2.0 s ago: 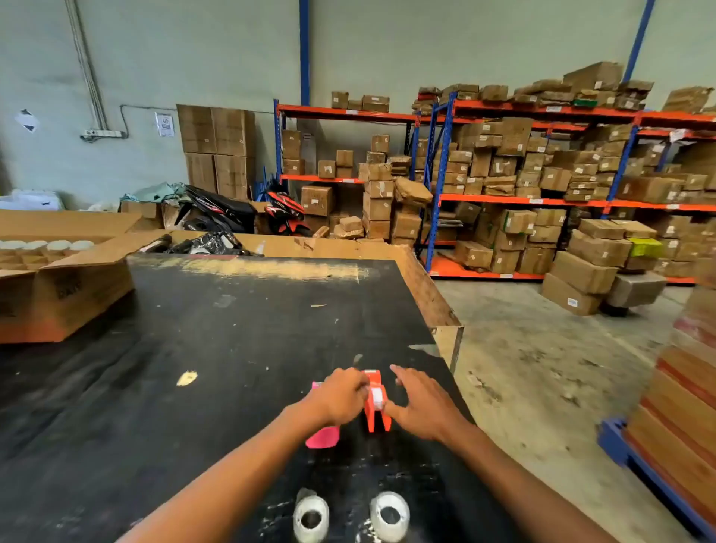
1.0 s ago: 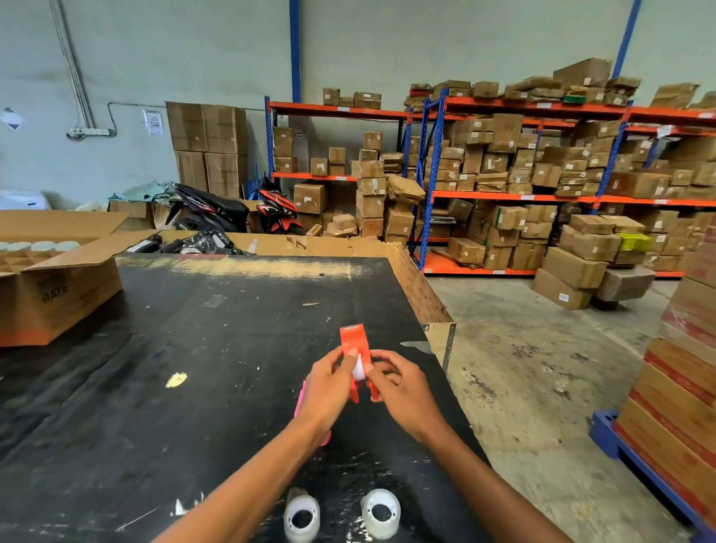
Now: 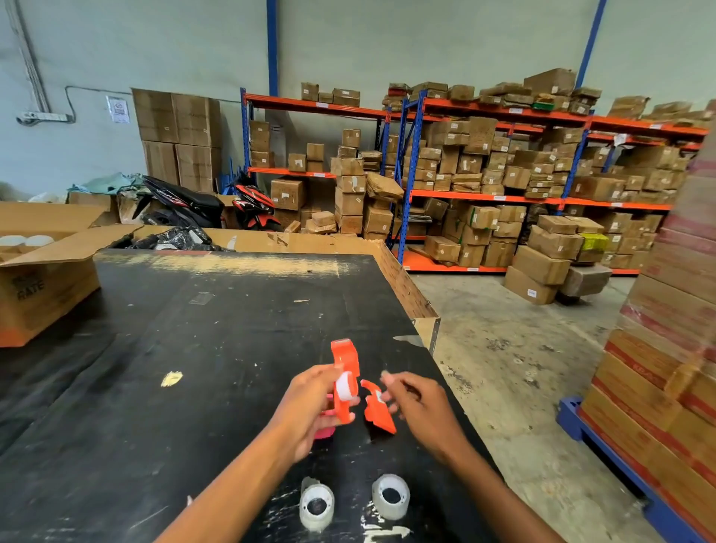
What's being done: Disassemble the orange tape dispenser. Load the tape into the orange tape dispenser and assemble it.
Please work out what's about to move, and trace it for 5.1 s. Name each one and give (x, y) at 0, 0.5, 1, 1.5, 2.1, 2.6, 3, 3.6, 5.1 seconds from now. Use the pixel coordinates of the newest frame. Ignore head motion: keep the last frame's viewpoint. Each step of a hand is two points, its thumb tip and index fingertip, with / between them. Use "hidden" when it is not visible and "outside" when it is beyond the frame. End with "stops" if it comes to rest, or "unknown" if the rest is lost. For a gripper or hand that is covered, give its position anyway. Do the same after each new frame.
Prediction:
orange tape dispenser body: (343, 374) (394, 395) (345, 407) (311, 410) (310, 397) (304, 395) (306, 396) (310, 385) (315, 357)
orange dispenser side cover: (378, 409) (378, 404) (379, 398) (379, 398) (375, 410) (359, 391) (328, 392) (320, 396) (328, 373)
clear tape roll: (390, 496) (390, 496) (381, 480) (332, 424) (322, 407) (316, 405) (314, 402) (319, 401) (322, 379)
empty white tape core: (346, 386) (452, 481) (447, 488) (442, 496) stops
left hand: (347, 368)/(355, 371) (398, 388)/(399, 386) (350, 404)/(352, 406) (317, 413)/(322, 411) (313, 396)/(320, 402) (307, 394)/(315, 397) (303, 392)/(321, 399) (307, 384)/(317, 366) (311, 354)/(313, 326)
right hand: (383, 378)/(377, 394) (433, 493)/(445, 473) (369, 493)/(369, 452) (331, 433)/(331, 409) (355, 378)/(355, 383) (352, 395)/(355, 377) (329, 383)/(321, 370) (330, 376)/(310, 394) (321, 351)/(320, 330)

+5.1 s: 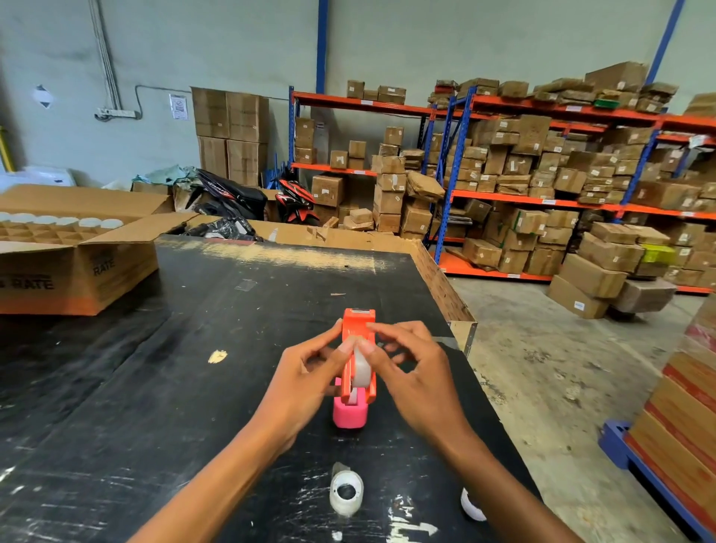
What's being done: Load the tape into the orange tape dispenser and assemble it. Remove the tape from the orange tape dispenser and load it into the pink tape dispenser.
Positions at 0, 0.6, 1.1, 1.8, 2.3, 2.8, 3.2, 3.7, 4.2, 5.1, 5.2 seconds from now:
orange tape dispenser body: (356, 347) (323, 330) (309, 356) hidden (330, 367) (315, 368) (354, 380) (433, 377) (433, 370) (385, 387) (385, 387)
orange dispenser side cover: (373, 360) (362, 354) (366, 369) (372, 387) (368, 376) (369, 381) (376, 388) (432, 405) (418, 401) (408, 410) (408, 410)
clear tape roll: (361, 368) (353, 356) (355, 371) (357, 397) (353, 384) (354, 392) (360, 396) (428, 395) (405, 392) stops
left hand: (352, 344)/(354, 318) (343, 339)/(343, 313) (350, 345)/(357, 323) (375, 388)/(371, 342) (363, 358)/(366, 343) (365, 370)/(370, 351) (371, 373)/(374, 360) (401, 356)/(400, 374) (401, 372)/(408, 390) (358, 420)/(351, 385) (358, 418)/(354, 389)
right hand: (362, 342)/(361, 322) (345, 367)/(345, 343) (359, 321)/(360, 317) (370, 320)/(373, 327) (374, 304)/(370, 322) (368, 327)/(367, 331) (372, 336)/(371, 341) (418, 370)/(412, 387) (411, 376)/(404, 392) (372, 369)/(370, 382) (354, 379)/(365, 392)

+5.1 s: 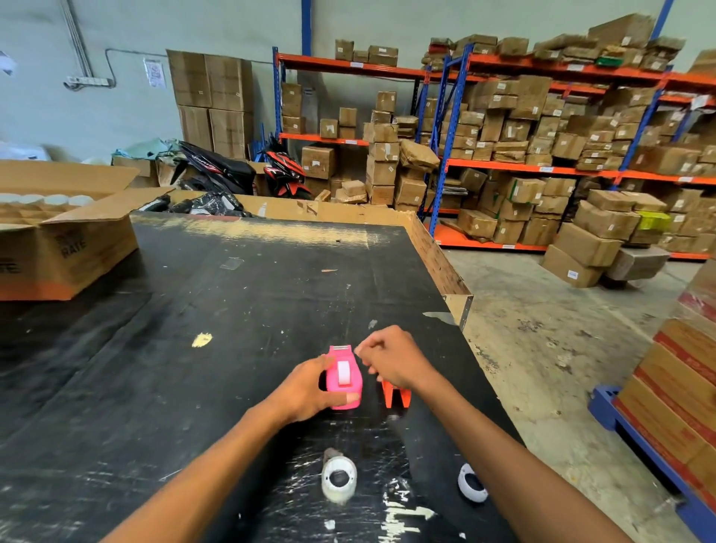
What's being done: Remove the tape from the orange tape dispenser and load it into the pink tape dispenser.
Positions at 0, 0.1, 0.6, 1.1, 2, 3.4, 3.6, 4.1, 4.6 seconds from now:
clear tape roll: (339, 478) (339, 478) (339, 478) (339, 478) (339, 478) (330, 391) (335, 383) (334, 382) (350, 354)
empty white tape core: (343, 373) (343, 373) (342, 365) (370, 358) (397, 477) (403, 487) stops
left hand: (352, 403)/(344, 366) (352, 401)/(348, 370) (348, 401)/(345, 375) (342, 370)/(339, 339) (327, 394)/(332, 390) (316, 397)/(320, 387) (320, 387)/(327, 378) (344, 379)/(342, 380) (328, 358)/(345, 361)
right hand: (365, 350)/(364, 364) (347, 360)/(358, 374) (339, 357)/(347, 365) (366, 354)/(380, 364) (395, 498)/(407, 478) (327, 419)/(340, 353) (330, 407)/(345, 348) (329, 406)/(341, 342) (339, 370)/(353, 331)

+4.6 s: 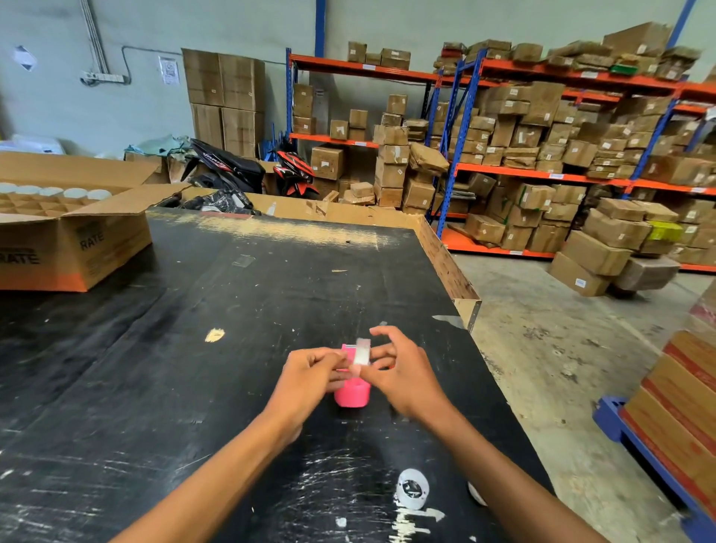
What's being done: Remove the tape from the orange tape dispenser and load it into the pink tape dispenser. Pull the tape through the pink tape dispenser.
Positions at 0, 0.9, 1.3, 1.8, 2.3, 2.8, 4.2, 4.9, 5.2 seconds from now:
clear tape roll: (361, 354) (353, 365) (353, 369) stops
left hand: (340, 357)/(357, 360) (339, 365)/(349, 358) (339, 364)/(348, 357) (340, 366)/(347, 358) (340, 365)/(348, 359) (339, 368)/(348, 360) (354, 362)/(348, 371) (355, 366)/(350, 366) (358, 373)/(349, 367)
right hand: (351, 370)/(365, 331) (350, 376)/(351, 365) (347, 366)/(350, 360) (348, 367)/(351, 357) (355, 351)/(352, 342) (359, 349)/(354, 344) (362, 339)/(357, 339) (352, 357)/(355, 360) (358, 356)/(356, 358)

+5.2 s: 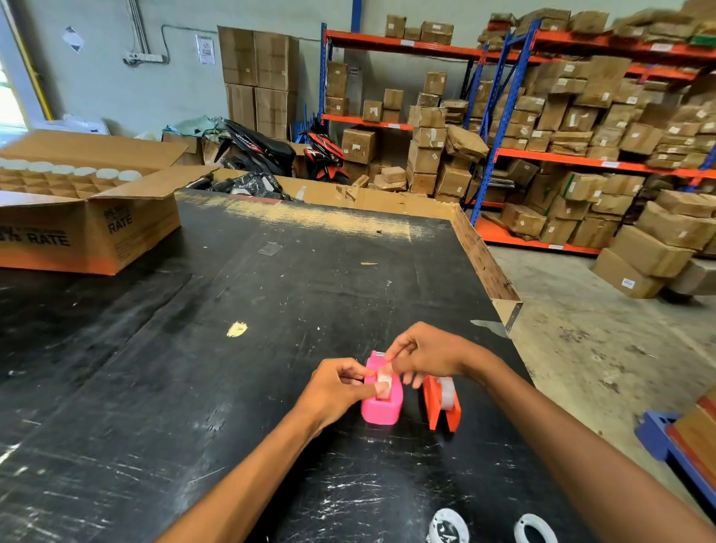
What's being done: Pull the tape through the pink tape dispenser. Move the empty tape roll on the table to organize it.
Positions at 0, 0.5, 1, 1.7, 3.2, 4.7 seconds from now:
empty white tape core: (535, 531) (535, 531) (535, 531) (535, 531) (528, 529) (338, 401)
empty white tape core: (447, 528) (447, 528) (447, 528) (447, 528) (443, 518) (298, 396)
left hand: (388, 388)/(378, 379) (386, 386)/(378, 379) (385, 373)/(375, 376) (385, 375)/(375, 380) outside/(467, 516) (307, 418)/(312, 367)
right hand: (389, 367)/(385, 369) (390, 366)/(388, 369) (385, 346)/(384, 348) (389, 353)/(387, 354) outside/(515, 523) (335, 411)/(334, 371)

